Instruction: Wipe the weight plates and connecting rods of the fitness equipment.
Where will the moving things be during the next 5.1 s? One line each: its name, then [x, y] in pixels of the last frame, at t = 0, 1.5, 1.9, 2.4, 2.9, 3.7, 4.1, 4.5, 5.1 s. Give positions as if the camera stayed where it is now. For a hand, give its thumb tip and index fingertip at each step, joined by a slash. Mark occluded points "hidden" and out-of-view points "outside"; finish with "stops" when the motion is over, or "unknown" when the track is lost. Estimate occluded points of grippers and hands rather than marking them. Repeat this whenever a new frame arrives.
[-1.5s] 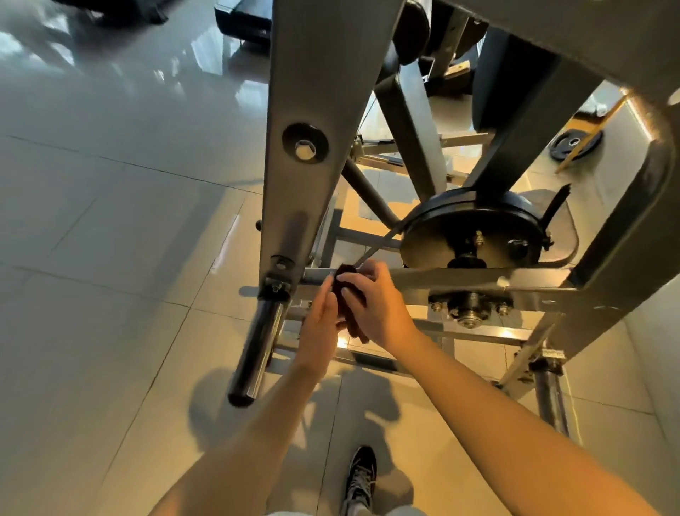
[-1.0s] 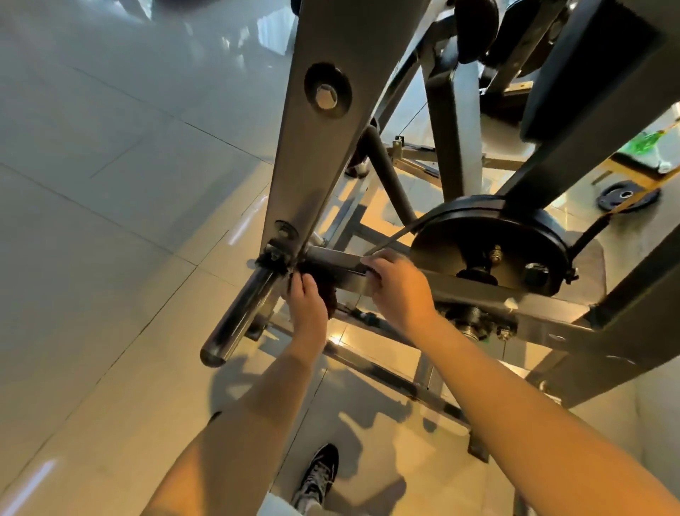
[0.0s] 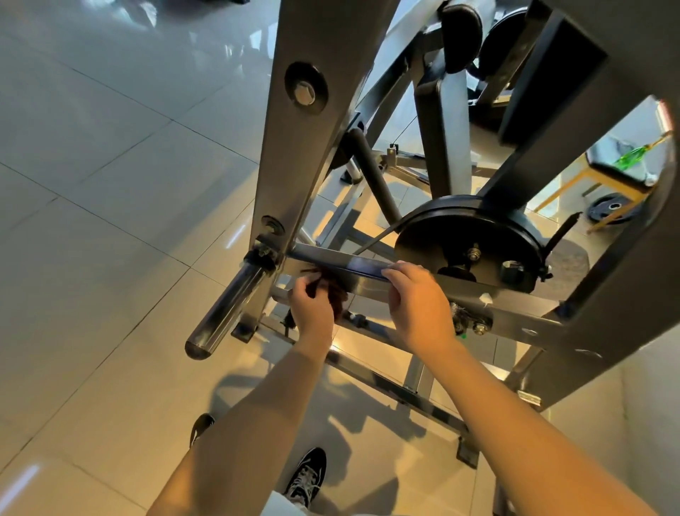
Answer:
brown cleaning cloth: [333, 297] [376, 304] [357, 301] [333, 293] [336, 292] [364, 264] [387, 267] [405, 271] [441, 268]
left hand: [322, 281]/[321, 272] [375, 293]/[377, 288] [351, 288]/[351, 281] [324, 280]/[321, 271] [329, 275]/[328, 270] [373, 254]/[380, 253] [384, 273]/[396, 264] [407, 280]/[420, 271] [436, 303]/[458, 288]
right hand: [392, 289]/[383, 273] [397, 292]/[394, 278] [384, 292]/[380, 277] [390, 293]/[384, 274] [388, 295]/[384, 278] [416, 290]/[423, 274] [414, 292]/[419, 277] [405, 313]/[413, 294] [441, 310]/[450, 295]

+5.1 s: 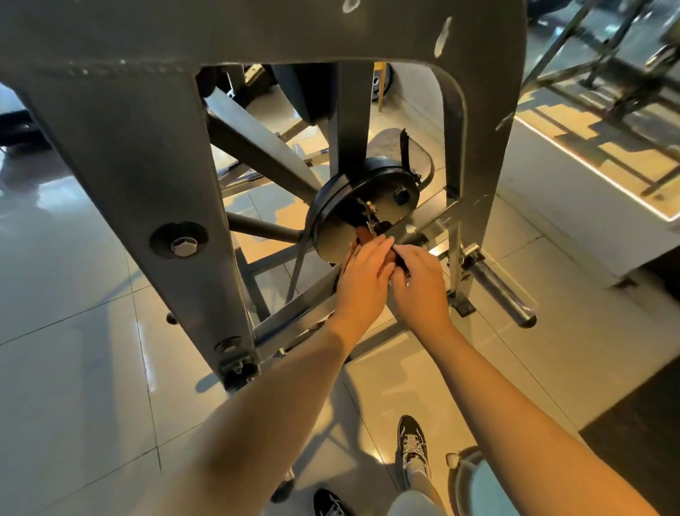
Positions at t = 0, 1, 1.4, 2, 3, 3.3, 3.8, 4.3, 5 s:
brown cleaning cloth: [367, 239] [416, 229] [406, 227] [432, 206] [453, 252] [452, 244] [409, 209] [410, 209] [416, 219]
left hand: [389, 263]/[389, 240] [391, 237]/[386, 220] [386, 246]/[388, 234] [387, 246]/[386, 231] [436, 241]/[438, 230] [433, 230]/[431, 216] [383, 248]/[389, 240] [378, 252]/[383, 239] [383, 254]/[382, 240]
right hand: [397, 264]/[390, 249] [431, 213]/[423, 199] [407, 248]/[399, 225] [434, 230]/[431, 203] [470, 226]/[464, 206] [459, 223]/[458, 196] [405, 252]/[388, 226] [412, 247]/[405, 238] [418, 250]/[413, 245]

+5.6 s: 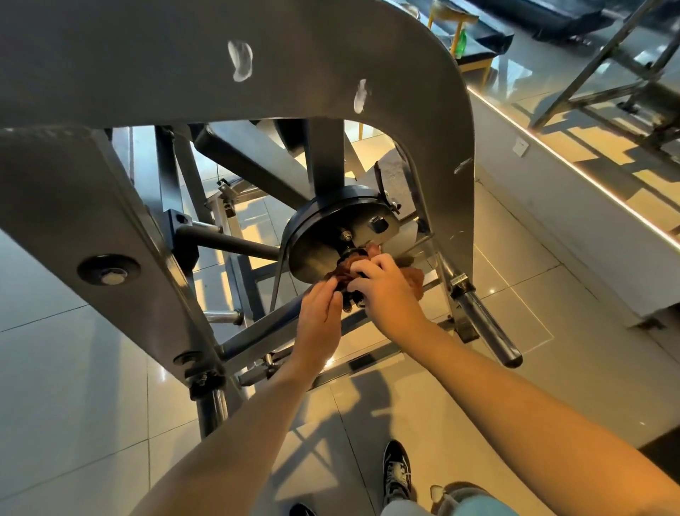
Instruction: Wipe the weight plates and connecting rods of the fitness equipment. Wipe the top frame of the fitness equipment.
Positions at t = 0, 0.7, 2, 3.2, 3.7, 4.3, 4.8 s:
brown cleaning cloth: [367, 266] [406, 246] [407, 277] [405, 271] [402, 259] [357, 284] [259, 316]
left hand: [337, 291]/[344, 282] [339, 291]/[344, 275] [387, 268]/[390, 247] [384, 270]/[390, 250] [371, 269]/[383, 252] [336, 294]/[345, 271] [248, 309]/[255, 284]
right hand: [361, 299]/[347, 288] [410, 272]/[399, 252] [410, 264]/[410, 260] [410, 262]/[414, 253] [415, 245]/[416, 230] [366, 280]/[362, 261] [269, 307]/[264, 282]

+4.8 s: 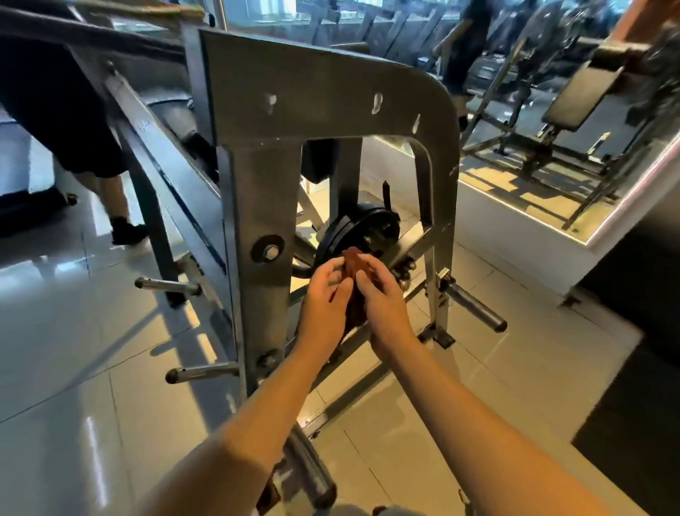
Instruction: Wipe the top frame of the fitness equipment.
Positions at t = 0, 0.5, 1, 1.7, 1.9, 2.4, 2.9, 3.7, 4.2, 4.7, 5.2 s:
brown cleaning cloth: [355, 282] [276, 290] [258, 221] [274, 213] [254, 107] [265, 114] [295, 150] [273, 143] [289, 172] [302, 176] [327, 189]
left hand: [346, 278]/[347, 259] [240, 249]/[237, 203] [221, 149]/[197, 95] [216, 101]/[208, 27] [224, 64]/[229, 16] [225, 64]/[231, 25] [217, 36]/[234, 29] [215, 36]/[233, 26] [237, 101]/[240, 37] [276, 164]/[254, 122] [293, 163]/[278, 123]
right hand: [363, 272]/[355, 256] [312, 235]/[311, 215] [271, 131]/[276, 108] [313, 91]/[309, 62] [267, 55]/[262, 25] [273, 26]/[245, 15] [315, 26]/[292, 25] [293, 25]/[264, 24] [311, 62]/[313, 38] [293, 122]/[279, 82] [349, 116]/[348, 84]

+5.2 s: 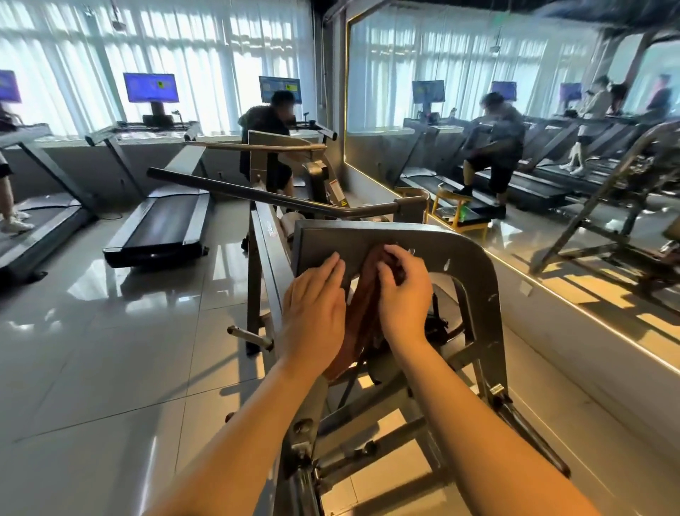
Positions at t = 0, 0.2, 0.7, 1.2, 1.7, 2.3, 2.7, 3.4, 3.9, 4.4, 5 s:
brown cleaning cloth: [361, 309] [348, 296] [342, 307] [372, 238] [367, 304] [414, 316] [432, 290] [422, 281] [428, 288] [432, 291] [446, 300]
left hand: [338, 293]/[337, 265] [331, 292]/[333, 263] [314, 249]/[324, 225] [335, 231]/[342, 224] [353, 258]/[359, 242] [398, 284]/[406, 261] [425, 266]/[430, 239] [396, 271]/[399, 242] [395, 266]/[383, 243] [403, 267]/[387, 247] [443, 254]/[432, 241]
right hand: [383, 264]/[386, 246] [354, 265]/[349, 244] [381, 249]/[386, 235] [362, 230]/[355, 217] [393, 247]/[390, 235] [424, 269]/[410, 256] [442, 241]/[433, 227] [443, 244]/[434, 229] [453, 247]/[439, 231] stops

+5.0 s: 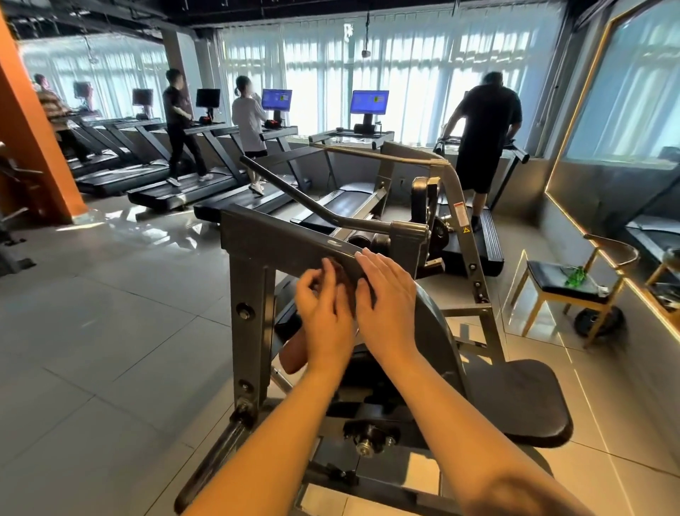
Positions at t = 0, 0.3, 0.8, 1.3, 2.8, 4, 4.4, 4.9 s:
brown cleaning cloth: [313, 325] [334, 328] [324, 333] [320, 333] [289, 311] [346, 332] [342, 315] [358, 305]
left hand: [340, 278]/[332, 260] [311, 285]/[303, 253] [309, 292]/[303, 258] [309, 290]/[301, 258] [277, 253]/[264, 225] [312, 252]/[317, 233] [308, 254]/[314, 233] [342, 278]/[345, 253]
right hand: [364, 279]/[360, 253] [362, 279]/[356, 254] [347, 284]/[348, 251] [348, 287]/[348, 252] [316, 274]/[318, 242] [350, 246]/[348, 237] [360, 255]/[359, 242] [363, 250]/[359, 236]

